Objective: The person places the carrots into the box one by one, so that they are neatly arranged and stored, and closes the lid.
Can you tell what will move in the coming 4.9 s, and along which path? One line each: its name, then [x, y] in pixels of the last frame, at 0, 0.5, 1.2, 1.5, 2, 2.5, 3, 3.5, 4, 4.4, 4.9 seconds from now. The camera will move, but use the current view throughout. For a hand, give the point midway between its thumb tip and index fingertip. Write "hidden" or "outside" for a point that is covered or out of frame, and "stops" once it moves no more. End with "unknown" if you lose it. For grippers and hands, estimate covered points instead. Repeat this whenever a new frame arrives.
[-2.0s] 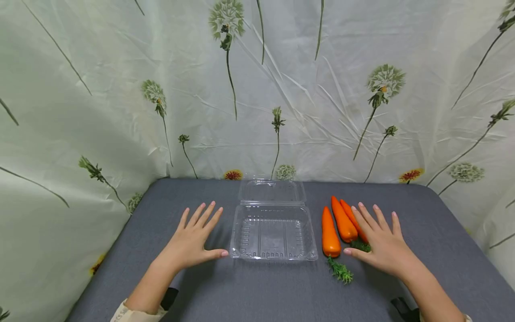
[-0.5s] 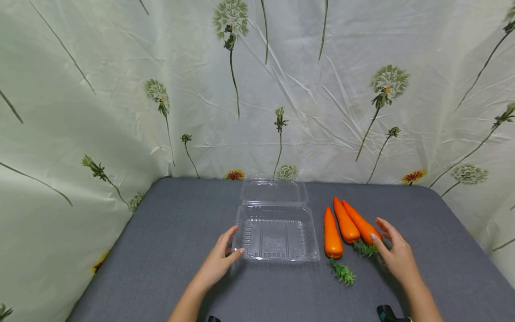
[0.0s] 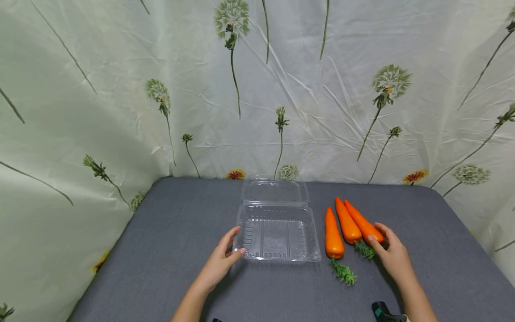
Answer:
orange carrot with green leaves: [365, 225] [368, 223] [372, 216] [371, 213] [354, 207] [325, 205] [298, 207] [282, 213] [273, 219] stops
right hand: [372, 231] [375, 232] [380, 225] [380, 223] [365, 215] [342, 209] [315, 208] [297, 212] [284, 215] stops

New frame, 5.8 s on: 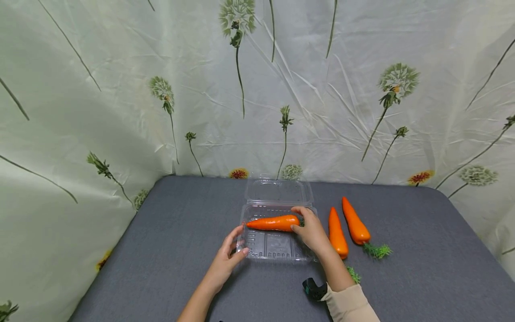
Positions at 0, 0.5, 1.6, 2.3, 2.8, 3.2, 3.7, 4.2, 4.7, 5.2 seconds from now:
orange carrot with green leaves: [356, 223] [356, 223] [356, 223] [356, 223] [356, 223] [356, 222] [357, 222] [357, 222] [354, 216] [346, 211]
right hand: [289, 219] [290, 213] [324, 209] [346, 215] [357, 222] [360, 227] [361, 231] [362, 231] [362, 225] [356, 220]

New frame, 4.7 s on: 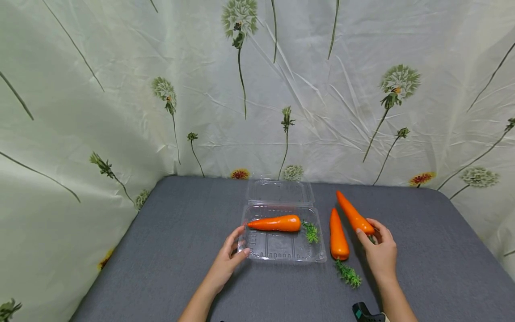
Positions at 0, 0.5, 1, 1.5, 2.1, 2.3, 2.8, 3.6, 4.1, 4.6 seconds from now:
orange carrot with green leaves: [356, 216] [347, 211] [328, 206] [298, 205] [279, 211] [282, 211] [286, 219] [280, 234] [277, 244] [277, 244]
right hand: [363, 226] [357, 221] [339, 214] [310, 212] [293, 218] [296, 219] [300, 223] [290, 231] [288, 232] [295, 224]

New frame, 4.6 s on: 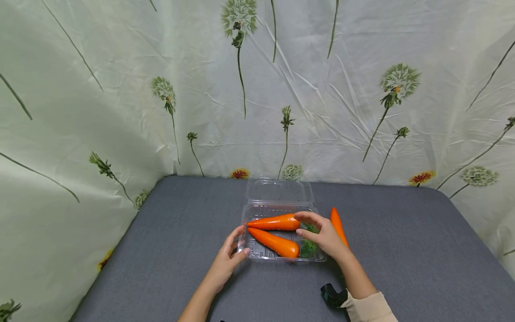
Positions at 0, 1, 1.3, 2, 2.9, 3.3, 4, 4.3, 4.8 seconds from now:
orange carrot with green leaves: [339, 228] [339, 228] [339, 228] [338, 235] [344, 221] [339, 205] [305, 191] [297, 196] [292, 205]
right hand: [294, 224] [336, 223] [342, 227] [343, 238] [349, 232] [343, 219] [306, 204] [298, 209] [295, 217]

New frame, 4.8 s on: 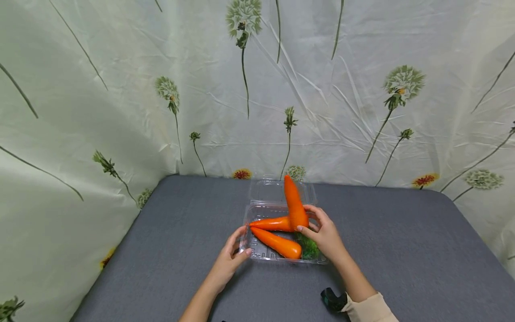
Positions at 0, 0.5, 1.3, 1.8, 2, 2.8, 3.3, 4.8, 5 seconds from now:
orange carrot with green leaves: [295, 206] [285, 218] [281, 230] stops
left hand: [246, 240] [246, 239] [247, 240] [247, 240] [247, 240] [247, 239] [241, 215] [250, 192] [249, 189]
right hand: [297, 217] [291, 225] [291, 233] [289, 234] [288, 233] [306, 209] [321, 196] [314, 193] [315, 191]

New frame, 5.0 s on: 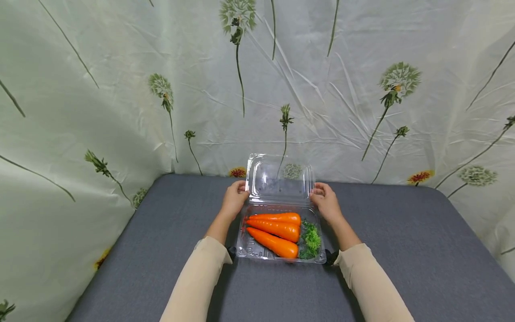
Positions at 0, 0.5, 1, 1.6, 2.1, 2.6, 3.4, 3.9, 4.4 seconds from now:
clear plastic box with hinged lid: [281, 222] [281, 222] [281, 222] [281, 223] [282, 227] [282, 230] stops
left hand: [245, 188] [246, 181] [246, 181] [242, 190] [243, 204] [243, 226] [242, 237] stops
right hand: [311, 189] [313, 186] [321, 181] [327, 192] [324, 212] [323, 237] [319, 246] stops

